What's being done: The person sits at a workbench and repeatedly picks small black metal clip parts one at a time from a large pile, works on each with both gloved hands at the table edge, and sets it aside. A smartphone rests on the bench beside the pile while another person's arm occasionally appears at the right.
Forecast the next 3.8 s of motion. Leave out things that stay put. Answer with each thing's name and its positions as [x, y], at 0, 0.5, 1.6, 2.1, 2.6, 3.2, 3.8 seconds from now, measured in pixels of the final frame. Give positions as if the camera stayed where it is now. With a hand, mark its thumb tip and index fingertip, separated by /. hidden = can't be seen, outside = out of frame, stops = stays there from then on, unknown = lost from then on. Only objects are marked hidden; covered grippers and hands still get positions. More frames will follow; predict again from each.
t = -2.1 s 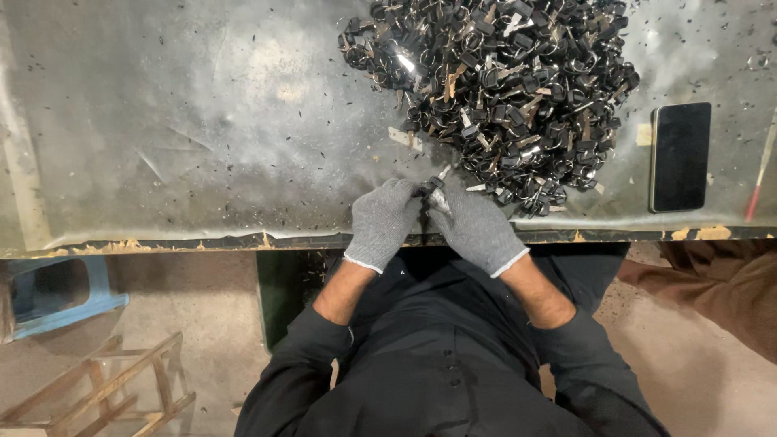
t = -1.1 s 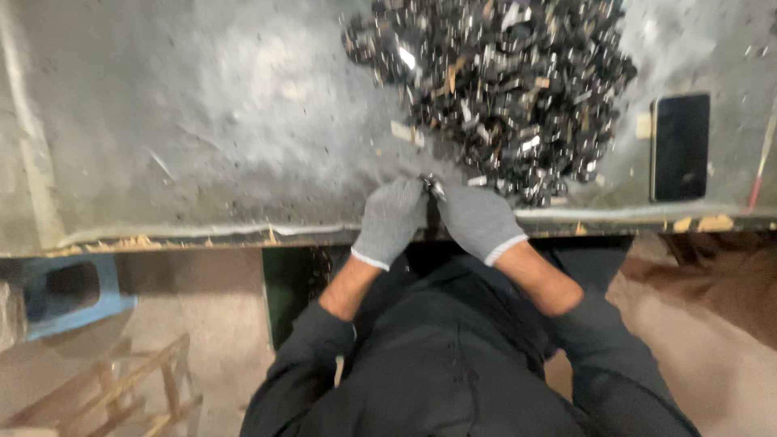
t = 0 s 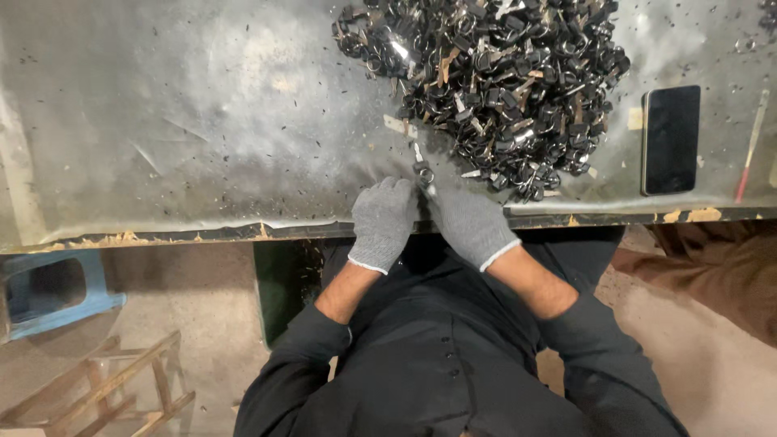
black-headed keys on a ring: [422, 171] [426, 183] [412, 178] [423, 175] [422, 173] [428, 188] [389, 173]
left hand: [410, 196]/[409, 187] [404, 201]/[411, 181] [414, 198]/[413, 182] [411, 201]/[413, 185] [408, 197]/[411, 172] [414, 200]/[406, 198] [369, 147]/[364, 141]
right hand: [431, 205]/[442, 195] [430, 206]/[438, 197] [430, 204]/[438, 182] [436, 207]/[445, 189] [437, 204]/[443, 178] [444, 214]/[450, 195] [432, 209]/[444, 195]

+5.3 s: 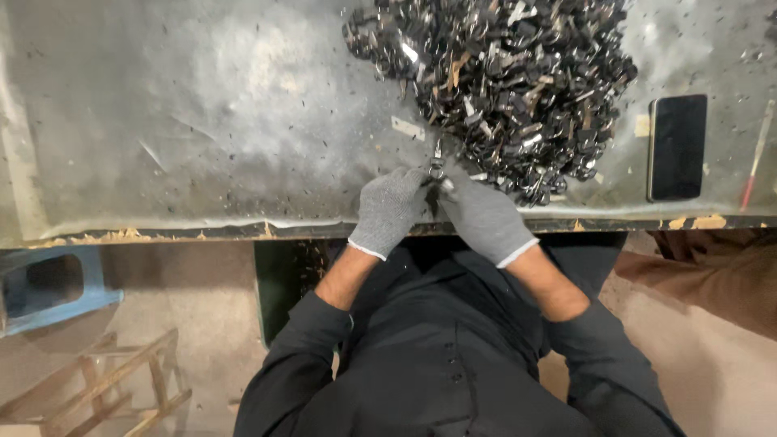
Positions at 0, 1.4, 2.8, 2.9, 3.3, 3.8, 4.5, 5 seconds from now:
black-headed keys on a ring: [435, 169] [435, 181] [426, 178] [425, 177] [430, 186] [435, 176] [376, 216] hidden
small metal trimming tool: [447, 187] [436, 197] [433, 193] [433, 192] [434, 192] [445, 182] [444, 202] [434, 206]
left hand: [421, 191]/[422, 176] [425, 202]/[423, 196] [416, 199]/[419, 186] [415, 198]/[418, 186] [416, 199]/[420, 186] [417, 199]/[416, 183] [340, 195]/[340, 202] [413, 141]/[416, 123]
right hand: [447, 204]/[454, 167] [438, 208]/[448, 196] [442, 202]/[450, 194] [439, 201]/[448, 193] [441, 200]/[448, 190] [438, 195]/[447, 176] [440, 215]/[450, 202] [433, 211]/[443, 199]

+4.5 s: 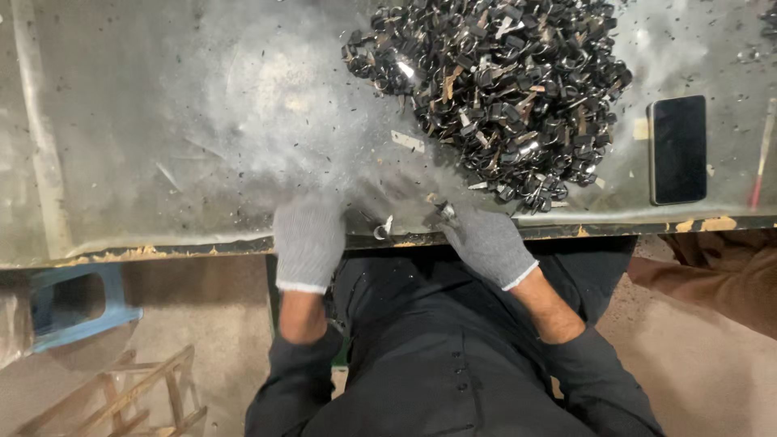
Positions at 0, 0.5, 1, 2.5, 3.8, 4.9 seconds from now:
black-headed keys on a ring: hidden [419, 143] [367, 191] [430, 183] [432, 188] [437, 179]
small metal trimming tool: [448, 212] [439, 216] [443, 217] [438, 208] [431, 227] hidden
left hand: [345, 208]/[346, 215] [414, 153]/[417, 136] [372, 203]/[364, 190] [418, 203]/[416, 197] [426, 191]/[430, 170] [423, 199]/[423, 191]
right hand: [445, 225]/[455, 212] [438, 221]/[447, 209] [440, 229]/[450, 220] [450, 218]/[452, 199] [437, 240]/[446, 226] [455, 198]/[456, 176]

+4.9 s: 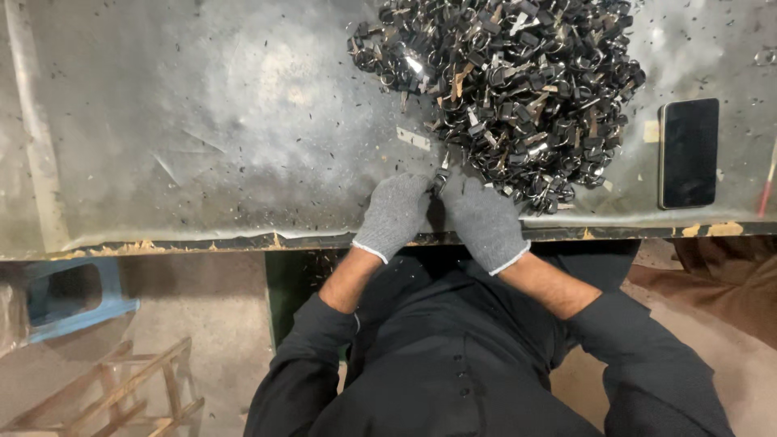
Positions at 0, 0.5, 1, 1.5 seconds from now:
right hand: [459, 196]/[461, 174] [451, 204]/[458, 176] [450, 202]/[462, 193] [444, 204]/[452, 193]

